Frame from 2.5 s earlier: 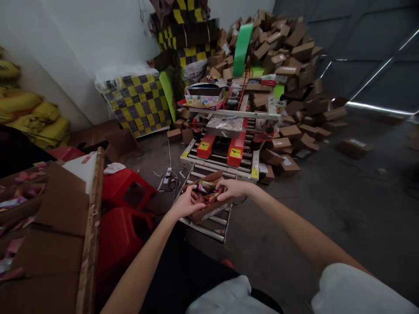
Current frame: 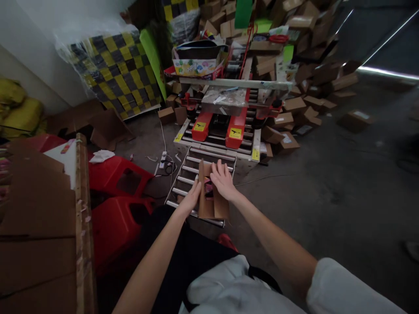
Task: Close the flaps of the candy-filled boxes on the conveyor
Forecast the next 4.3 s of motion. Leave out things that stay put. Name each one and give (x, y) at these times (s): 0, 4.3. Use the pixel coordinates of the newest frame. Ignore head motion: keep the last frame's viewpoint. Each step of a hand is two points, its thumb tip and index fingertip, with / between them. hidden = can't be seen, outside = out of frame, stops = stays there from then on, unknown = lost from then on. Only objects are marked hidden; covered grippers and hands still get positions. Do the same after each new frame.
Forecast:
left hand: (209, 184)/(205, 175) (191, 186)/(179, 178)

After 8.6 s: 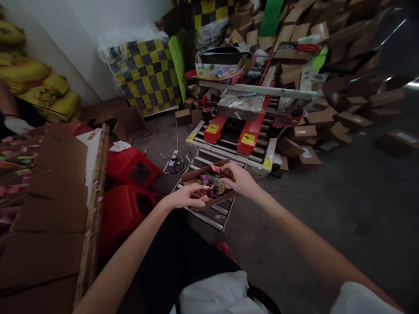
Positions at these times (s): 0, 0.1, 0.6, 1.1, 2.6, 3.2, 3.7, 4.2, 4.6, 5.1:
cardboard box of candy: hidden hidden hidden hidden outside hidden (213, 199) (212, 194) stops
left hand: (204, 204)/(212, 188) (206, 202)/(211, 192) (212, 182)/(204, 189) (207, 190)/(198, 163) unknown
right hand: (220, 178)/(217, 171) (219, 179)/(213, 176) (212, 168)/(215, 171) (213, 176)/(214, 178) (135, 285)/(134, 260) unknown

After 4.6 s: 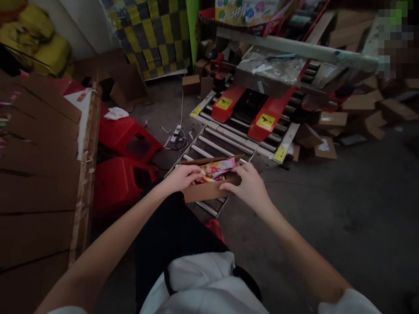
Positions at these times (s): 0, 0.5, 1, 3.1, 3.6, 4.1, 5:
cardboard box of candy: hidden hidden hidden (17, 297) outside (214, 173) (220, 170)
left hand: (202, 177)/(203, 176) (208, 175)/(213, 168) (213, 179)/(211, 165) unknown
right hand: (220, 183)/(229, 172) (219, 185)/(221, 170) (215, 180)/(218, 172) outside/(11, 304) outside/(22, 296) (256, 184)/(241, 171) (224, 180)/(217, 176)

